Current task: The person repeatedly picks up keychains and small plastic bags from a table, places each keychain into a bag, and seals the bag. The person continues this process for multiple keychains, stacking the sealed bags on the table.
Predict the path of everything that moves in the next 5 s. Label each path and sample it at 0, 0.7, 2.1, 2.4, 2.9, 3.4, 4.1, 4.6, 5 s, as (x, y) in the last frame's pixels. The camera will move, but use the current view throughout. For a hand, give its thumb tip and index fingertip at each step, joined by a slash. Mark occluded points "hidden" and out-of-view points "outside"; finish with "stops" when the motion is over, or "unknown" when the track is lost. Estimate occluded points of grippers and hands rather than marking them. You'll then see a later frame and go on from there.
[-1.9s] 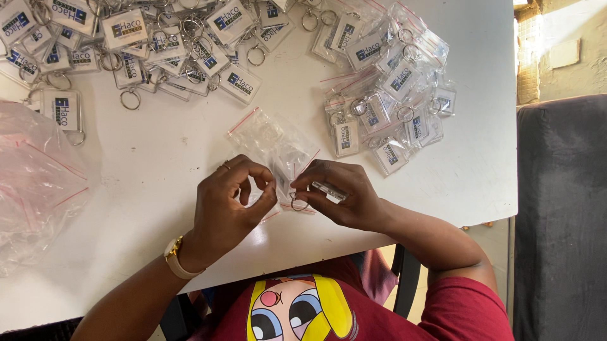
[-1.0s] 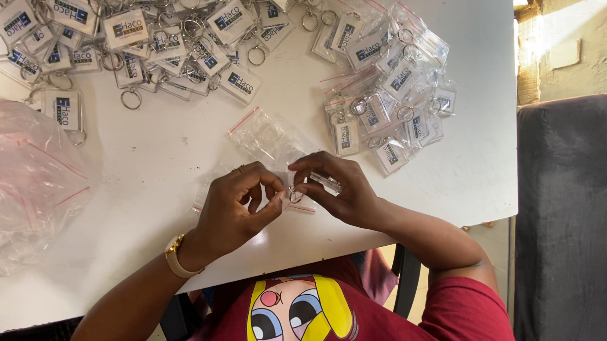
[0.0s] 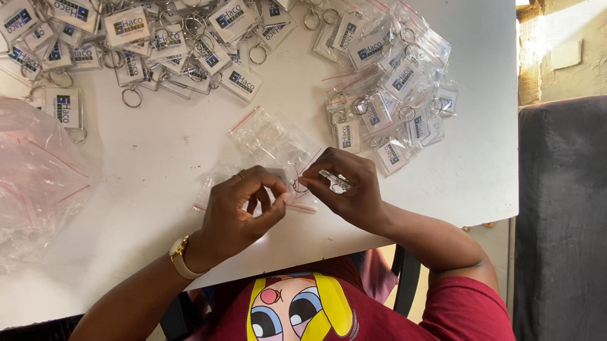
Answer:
keychain in small zip bag: (283, 182) (289, 189) (283, 187) (292, 190) (292, 193) (291, 195) (290, 194) (300, 195) (365, 139)
acrylic Haco keychain: (335, 182) (331, 191) (331, 192) (333, 190) (330, 196) (329, 197) (330, 194) (340, 189) (435, 108)
acrylic Haco keychain: (337, 180) (333, 189) hidden hidden hidden hidden hidden hidden (438, 107)
left hand: (285, 195)/(284, 194) (286, 204)/(288, 204) (277, 185)/(270, 187) (285, 192)/(281, 193) (286, 190)/(286, 194) (283, 193)/(282, 199) (280, 187)/(277, 196) (284, 188)/(276, 192) (279, 179)/(272, 166)
right hand: (300, 179)/(305, 176) (293, 193)/(301, 186) (298, 186)/(294, 178) (301, 184)/(300, 182) (297, 190)/(298, 189) (296, 192)/(295, 188) (297, 191)/(303, 190) (307, 191)/(319, 188) (398, 96)/(434, 84)

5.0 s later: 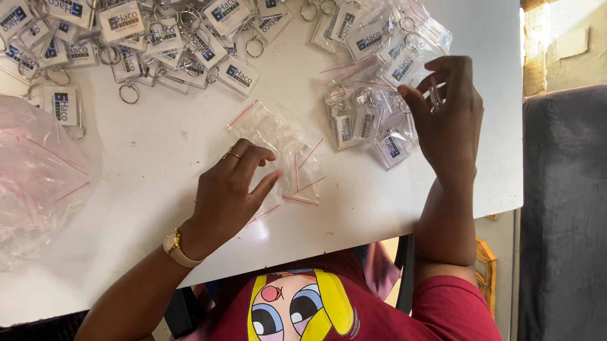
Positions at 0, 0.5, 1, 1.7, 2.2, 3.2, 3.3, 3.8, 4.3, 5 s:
acrylic Haco keychain: (434, 96) (332, 158) (332, 164) (331, 167) (324, 167) (318, 175) (318, 176) (325, 181) (325, 180) (323, 175)
acrylic Haco keychain: (437, 95) (334, 154) (333, 160) (333, 161) (326, 161) (319, 171) (319, 172) (327, 176) stops
small clear zip bag: hidden (262, 193) (278, 172) (291, 158) (280, 157) (275, 159) (274, 159) (279, 161) stops
left hand: (277, 172)/(269, 158) (260, 229)/(267, 185) (289, 191)/(273, 190) (273, 163)/(266, 148) (296, 186)/(294, 176) (298, 189)/(294, 188) (297, 189)/(293, 190) (301, 193)/(298, 182) (300, 195)/(297, 180) (294, 189)/(291, 187)
right hand: (396, 85)/(433, 71) (322, 164)/(323, 149) (307, 179)/(306, 156) (301, 184)/(306, 162) (300, 179)/(301, 162) (294, 189)/(292, 172) (294, 189)/(292, 174) (299, 196)/(299, 180) (301, 193)/(299, 174) (298, 189)/(298, 159)

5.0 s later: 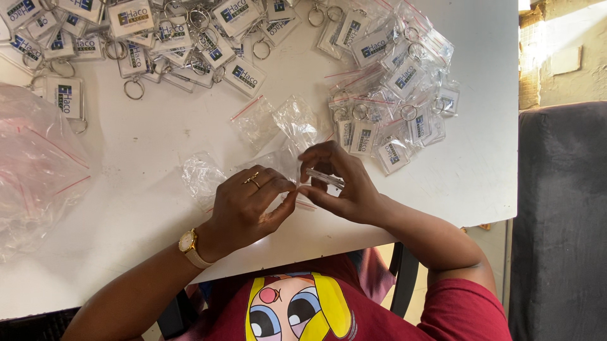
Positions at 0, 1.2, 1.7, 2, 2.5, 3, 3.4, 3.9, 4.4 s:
acrylic Haco keychain: (325, 178) (342, 163) (346, 160) (345, 160) (345, 162) (333, 157) (333, 162) (336, 169) (335, 162)
acrylic Haco keychain: (327, 176) (344, 161) (349, 158) (348, 158) (347, 160) (335, 153) (335, 158) (338, 165) (337, 158)
small clear zip bag: (282, 166) (304, 151) (310, 145) (309, 143) (308, 148) (294, 154) (292, 158) (298, 162) (297, 160)
right hand: (300, 191)/(301, 161) (320, 160)/(321, 157) (322, 156)/(324, 153) (321, 155)/(322, 152) (325, 155)/(324, 153) (307, 164)/(308, 157) (305, 173)/(311, 158) (303, 179)/(316, 167) (304, 170)/(310, 157)

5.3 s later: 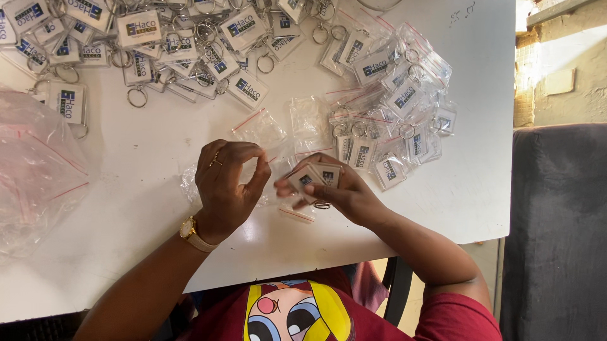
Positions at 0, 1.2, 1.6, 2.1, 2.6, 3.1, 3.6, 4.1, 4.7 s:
acrylic Haco keychain: (306, 181) (305, 178) (304, 177) (293, 177) (290, 186) (299, 193) (302, 185) (305, 185) (314, 178)
acrylic Haco keychain: (327, 176) (328, 181) (325, 183) (324, 184) (349, 176) (343, 200) (351, 189) (349, 190) (367, 194)
small clear zip bag: (277, 163) (278, 162) (286, 164) (288, 168) (288, 182) (298, 195) (301, 187) (304, 187) (312, 179)
left hand: (264, 151)/(264, 154) (290, 171)/(289, 169) (293, 178)/(294, 174) (290, 174)/(290, 172) (283, 178)/(283, 175) (299, 202)/(295, 193) (292, 186)/(293, 183) (302, 191)/(302, 189) (293, 185)/(292, 184)
right hand: (304, 189)/(297, 173) (299, 183)/(304, 178) (294, 187)/(302, 180) (296, 199)/(301, 185) (324, 183)/(324, 176) (305, 194)/(307, 191) (313, 186)/(316, 183) (308, 190)/(312, 187) (334, 183)/(337, 185)

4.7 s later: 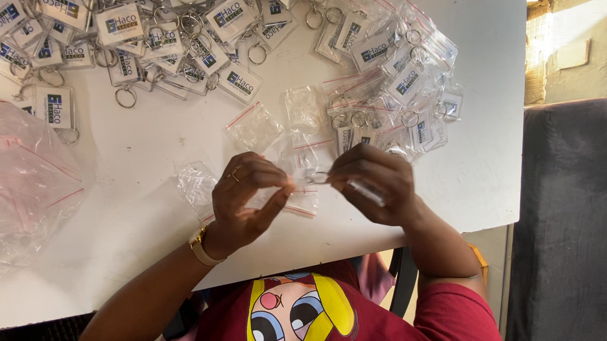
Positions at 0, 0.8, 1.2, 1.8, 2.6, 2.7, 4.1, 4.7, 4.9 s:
acrylic Haco keychain: (311, 177) (423, 116) (434, 126) stops
acrylic Haco keychain: (367, 191) (491, 108) (504, 108) (339, 188) (332, 192) (330, 195) (303, 192) (298, 189) (298, 175)
small clear zip bag: (309, 178) (429, 109) (436, 118) stops
small clear zip bag: (301, 202) (301, 202) (296, 169) (297, 181) (295, 160) (297, 161) (281, 156) (279, 153) (269, 144)
left hand: (290, 184)/(289, 184) (289, 170)/(283, 149) (268, 155)/(279, 154) (292, 176)/(293, 175) (308, 194)/(296, 184) (306, 190)/(296, 184) (271, 162)/(275, 166) (280, 168)/(282, 163) (281, 170)/(284, 164)
right hand: (332, 181)/(335, 183) (475, 95)/(465, 100) (479, 84)/(502, 74) (306, 184)/(308, 175) (301, 190)/(309, 188) (299, 192)/(306, 191) (301, 198)/(296, 193) (300, 195)/(301, 195) (304, 187)/(301, 191)

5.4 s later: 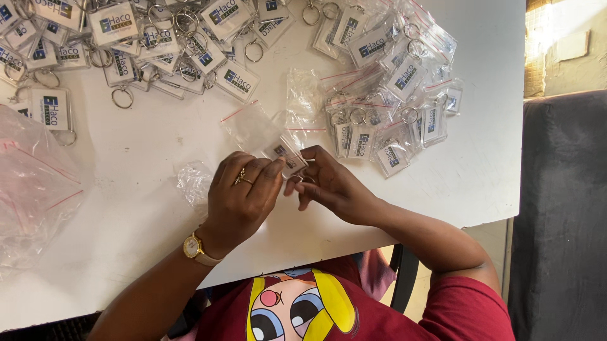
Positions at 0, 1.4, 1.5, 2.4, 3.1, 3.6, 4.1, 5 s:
acrylic Haco keychain: (285, 156) (301, 177) (299, 184) (297, 192) (300, 177) (300, 181) (301, 173) (441, 96)
small clear zip bag: (261, 135) (298, 179) (296, 186) (297, 192) (301, 180) (300, 184) (302, 176) (444, 93)
left hand: (279, 163)/(280, 162) (289, 188)/(293, 191) (291, 193)/(293, 187) (293, 207)/(293, 205) (293, 184)/(293, 184) (298, 188)/(297, 193) (290, 191)/(288, 197) (306, 190)/(306, 191)
right hand: (299, 186)/(289, 166) (301, 187)/(301, 183) (306, 189)/(308, 187) (307, 184)/(306, 181) (308, 183)/(306, 180) (302, 190)/(306, 188) (320, 182)/(325, 182) (488, 75)/(496, 61)

